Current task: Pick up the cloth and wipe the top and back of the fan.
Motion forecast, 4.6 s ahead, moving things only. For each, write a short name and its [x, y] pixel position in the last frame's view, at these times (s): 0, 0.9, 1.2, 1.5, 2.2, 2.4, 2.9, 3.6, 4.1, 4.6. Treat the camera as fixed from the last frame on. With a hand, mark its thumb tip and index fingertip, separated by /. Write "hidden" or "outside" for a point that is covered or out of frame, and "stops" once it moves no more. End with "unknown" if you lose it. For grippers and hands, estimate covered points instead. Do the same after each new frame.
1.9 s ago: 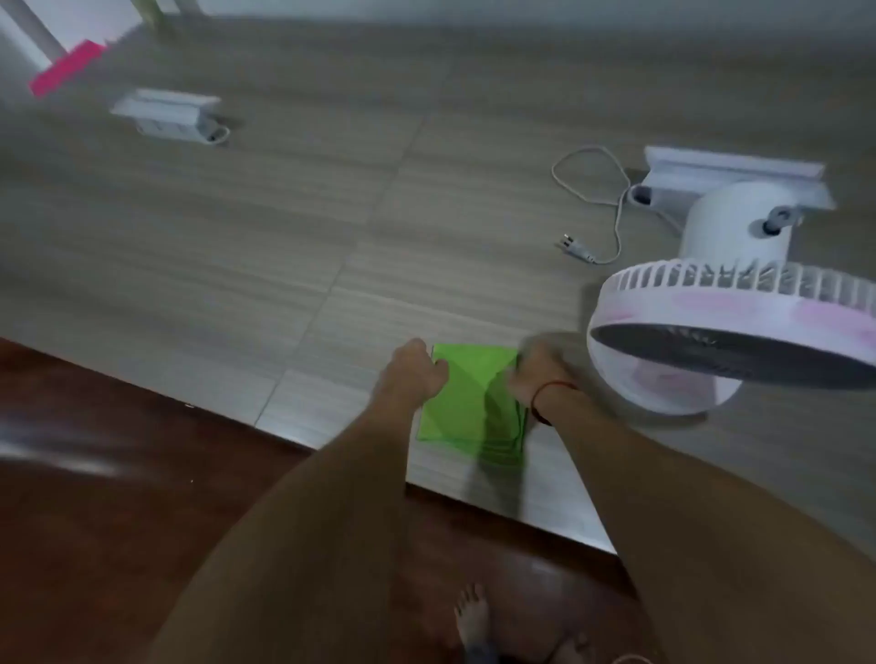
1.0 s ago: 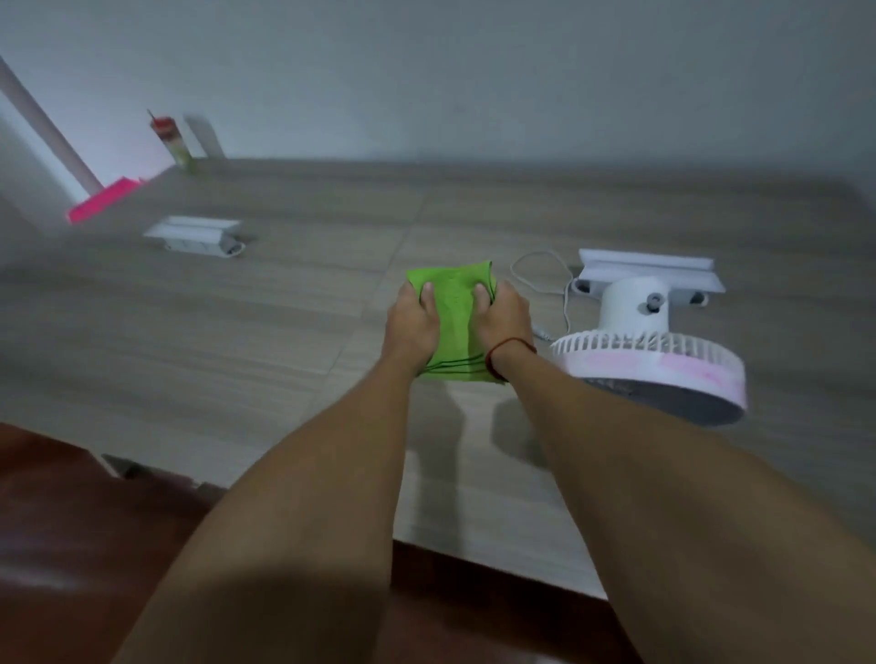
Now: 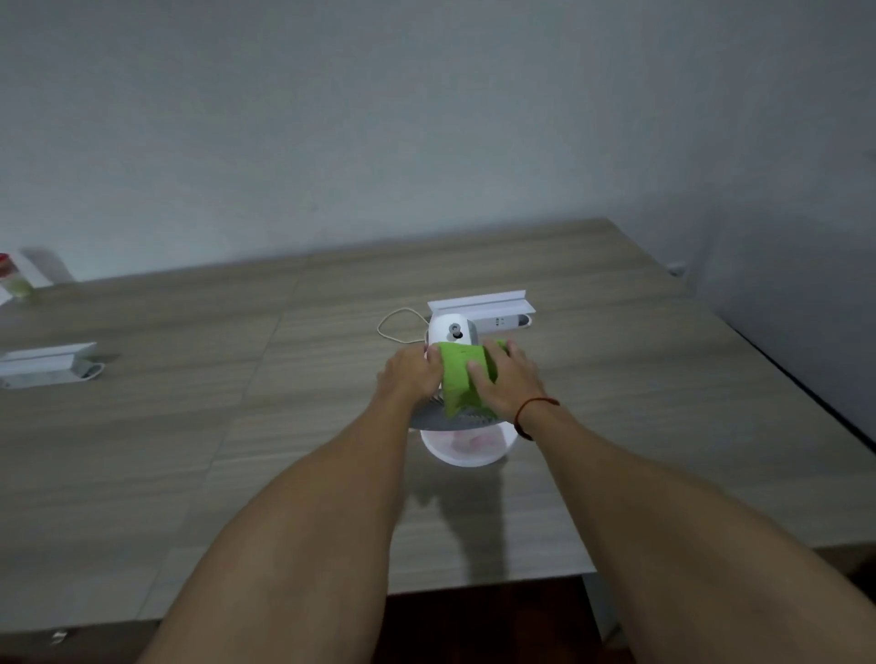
green cloth: [468, 376] [466, 347] [481, 341] [497, 356] [504, 373] [501, 356] [464, 333] [491, 322] [470, 336] [484, 350]
left hand: [435, 343]/[431, 361] [418, 333]/[421, 368] [417, 325]/[420, 360] [416, 325]/[416, 349] [421, 327]/[420, 343] [417, 327]/[417, 341] [425, 325]/[430, 345] [421, 326]/[427, 348] [449, 294]/[439, 316] [466, 308]/[453, 307]
right hand: [469, 364]/[489, 342] [476, 327]/[473, 325] [502, 333]/[493, 333] [521, 348]/[507, 353] [514, 350]/[498, 354] [518, 344]/[500, 350] [475, 317]/[473, 310] [508, 320]/[493, 332] [497, 316]/[504, 300] [489, 326]/[500, 349]

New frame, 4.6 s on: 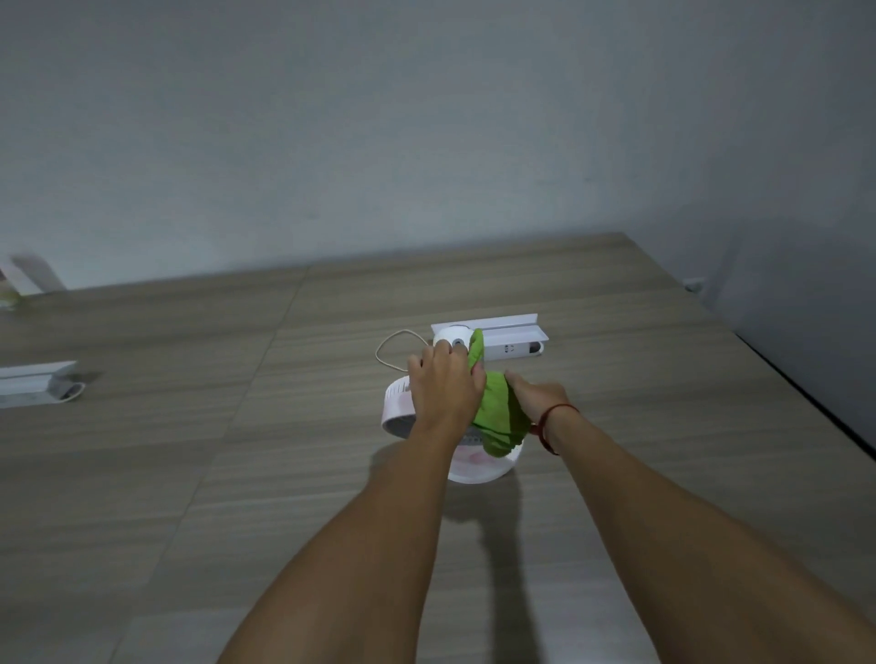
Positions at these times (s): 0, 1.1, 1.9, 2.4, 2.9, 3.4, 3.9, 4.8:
green cloth: [495, 404] [450, 386] [432, 395] [422, 381] [423, 374] [422, 379] [413, 397] [421, 387]
left hand: [475, 355]/[459, 349] [478, 395]/[434, 348] [425, 376]/[417, 358] [437, 378]/[426, 357] [413, 359]/[409, 350] [422, 364]/[415, 344] [398, 378]/[409, 385] [401, 371]/[406, 373]
right hand: [500, 372]/[512, 395] [496, 373]/[492, 385] [497, 369]/[490, 384] [501, 365]/[491, 376] [500, 369]/[492, 377] [473, 351]/[481, 359] [485, 354]/[485, 370] [482, 342]/[483, 355]

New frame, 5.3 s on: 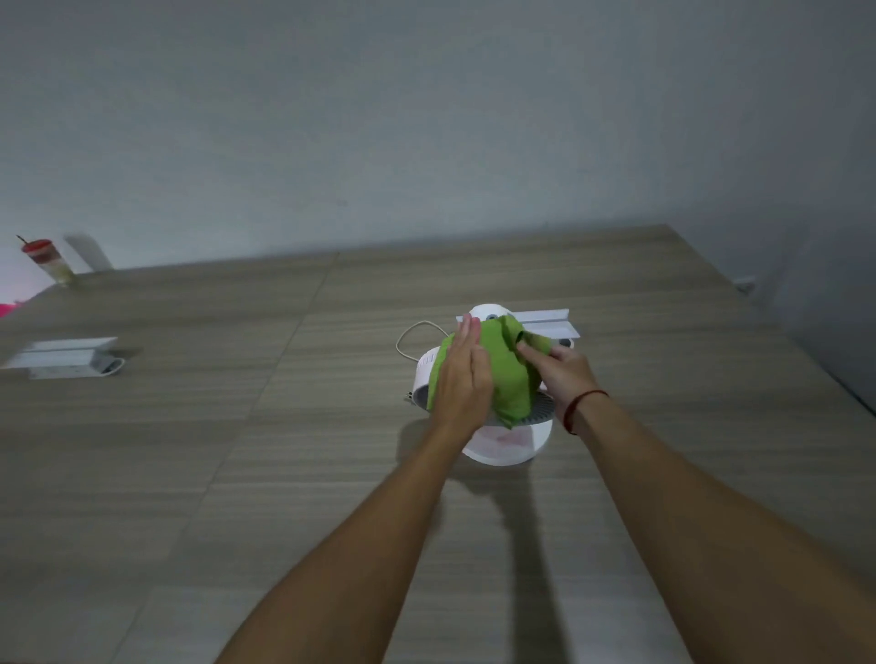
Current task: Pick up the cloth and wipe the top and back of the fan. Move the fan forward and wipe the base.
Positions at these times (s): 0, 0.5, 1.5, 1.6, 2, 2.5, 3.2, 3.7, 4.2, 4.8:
green cloth: [500, 367] [497, 368] [555, 403] [558, 402] [486, 341] [490, 363] [496, 427] [491, 497] [486, 516] [491, 532]
left hand: [477, 348]/[474, 319] [445, 347]/[441, 367] [448, 340]/[438, 333] [449, 340]/[436, 333] [446, 340]/[460, 344] [471, 344]/[453, 360] [458, 400]/[470, 426] [456, 464]/[443, 460] [469, 490]/[458, 469] [477, 545]/[461, 514]
right hand: [512, 347]/[510, 349] [494, 348]/[505, 332] [561, 369]/[554, 378] [558, 368]/[550, 377] [494, 315]/[484, 319] [516, 350]/[528, 352] [523, 414]/[513, 412] [515, 469]/[531, 467] [502, 503]/[500, 481] [500, 546]/[502, 515]

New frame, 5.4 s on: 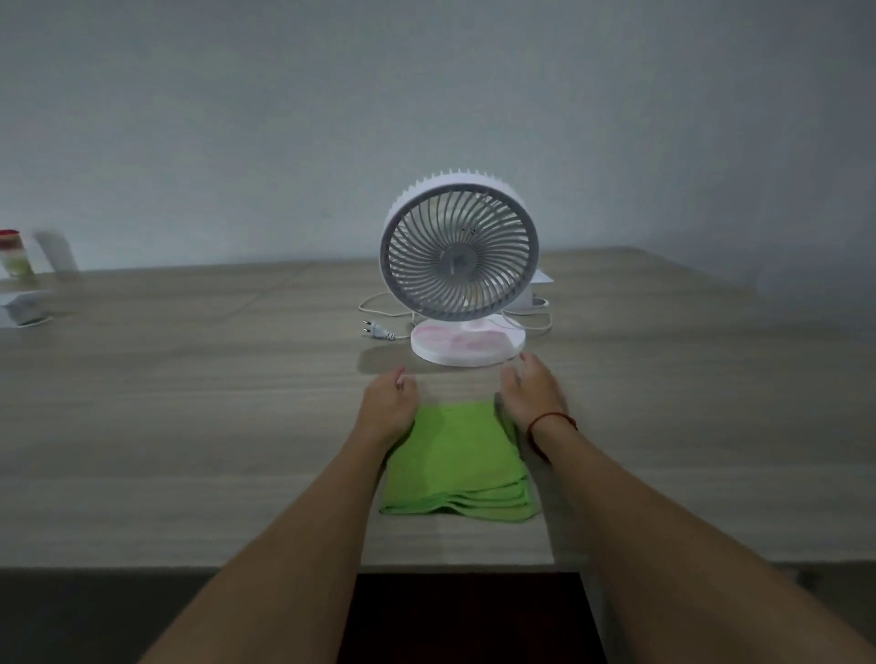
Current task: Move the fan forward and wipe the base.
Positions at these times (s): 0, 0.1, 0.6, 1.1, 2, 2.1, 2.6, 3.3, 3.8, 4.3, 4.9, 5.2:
green cloth: [457, 460] [457, 460] [457, 460] [457, 460] [457, 460] [457, 460] [457, 460] [455, 440] [506, 445] [520, 436] [519, 428] [544, 416]
white desk fan: [460, 267] [460, 267] [460, 265] [456, 266] [451, 293] [453, 295] stops
left hand: [408, 375]/[399, 367] [411, 363]/[400, 352] [411, 333]/[402, 328] [413, 329]/[421, 328] [394, 375]/[397, 366] [391, 383]/[394, 370] [370, 389]/[362, 392] [416, 406]/[411, 415] [427, 391]/[384, 378] [454, 438]/[406, 381] [462, 441]/[414, 391] [457, 438]/[410, 389]
right hand: [507, 366]/[517, 358] [516, 349]/[523, 347] [522, 328]/[523, 330] [513, 329]/[517, 322] [519, 372]/[520, 369] [522, 375]/[521, 372] [533, 372]/[531, 387] [480, 427]/[504, 431] [512, 407]/[536, 363] [527, 400]/[515, 384] [491, 399]/[486, 393] [542, 375]/[533, 376]

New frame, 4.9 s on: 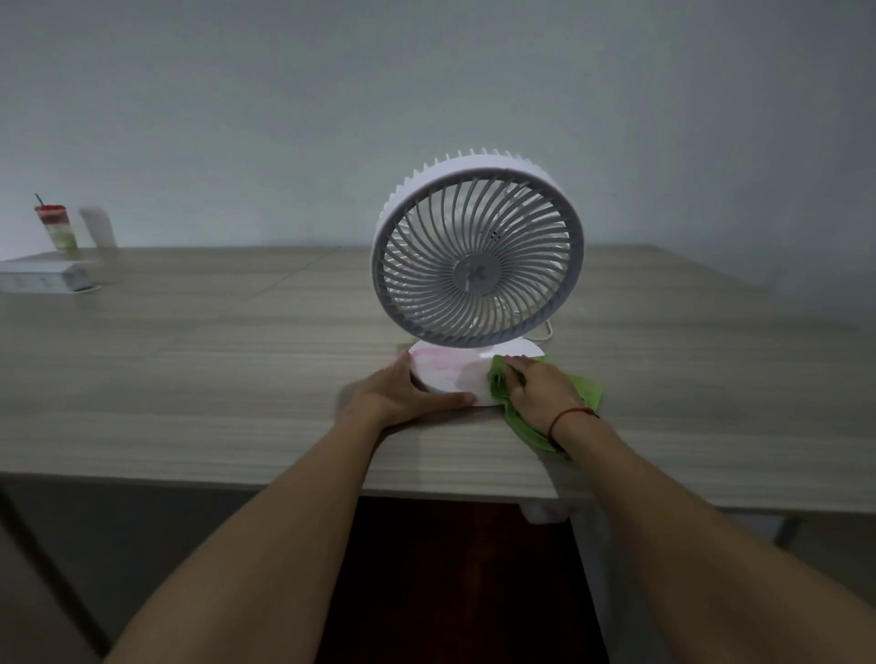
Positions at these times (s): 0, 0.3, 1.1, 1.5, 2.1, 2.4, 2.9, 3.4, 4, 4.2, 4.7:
green cloth: [531, 401] [555, 391] [531, 392] [533, 386] [537, 377] [532, 392] [515, 389] [523, 378] [517, 384] [527, 391] [511, 392]
left hand: [480, 400]/[436, 360] [475, 399]/[432, 358] [478, 397]/[435, 359] [476, 396]/[432, 355] [472, 395]/[426, 354] [473, 395]/[415, 350] [473, 392]/[420, 347] [469, 390]/[421, 342] stops
right hand: [507, 369]/[502, 365] [556, 350]/[547, 352] [534, 345]/[526, 351] [482, 361]/[493, 355] [499, 344]/[503, 354] [485, 377]/[482, 362] [470, 364]/[478, 353] [484, 352]/[489, 358] [472, 361]/[478, 366] [499, 365]/[500, 367] [483, 363]/[490, 378]

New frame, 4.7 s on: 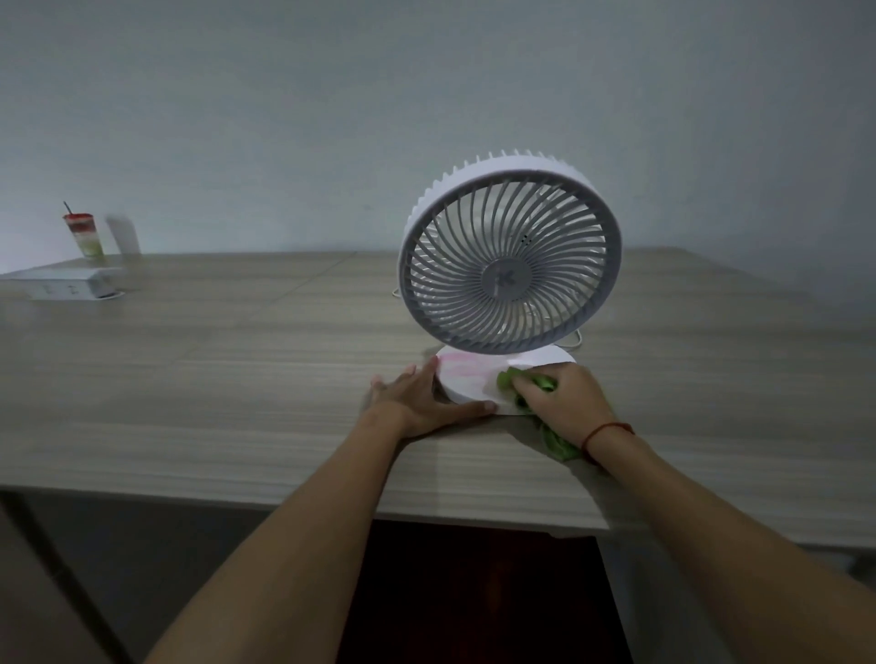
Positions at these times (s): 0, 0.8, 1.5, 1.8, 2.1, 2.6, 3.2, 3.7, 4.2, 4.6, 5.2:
green cloth: [542, 407] [542, 422] [522, 419] [522, 439] [492, 418] [497, 418] [477, 406] [466, 395] [453, 388] [459, 394] [465, 381]
left hand: [494, 403]/[449, 356] [491, 373]/[474, 421] [464, 374]/[460, 381] [479, 375]/[480, 397] [442, 369]/[428, 373] [522, 383]/[501, 372] [519, 402]/[502, 368] [499, 380]/[491, 365] [488, 367]/[475, 362] [501, 381]/[490, 360] [493, 368]/[481, 355]
right hand: [512, 376]/[519, 392] [581, 374]/[601, 400] [529, 384]/[542, 398] [545, 374]/[563, 418] [546, 353]/[540, 378] [547, 385]/[540, 368] [543, 386]/[537, 373] [539, 383]/[534, 368] [537, 385]/[532, 372] [538, 382]/[533, 369] [540, 374]/[534, 360]

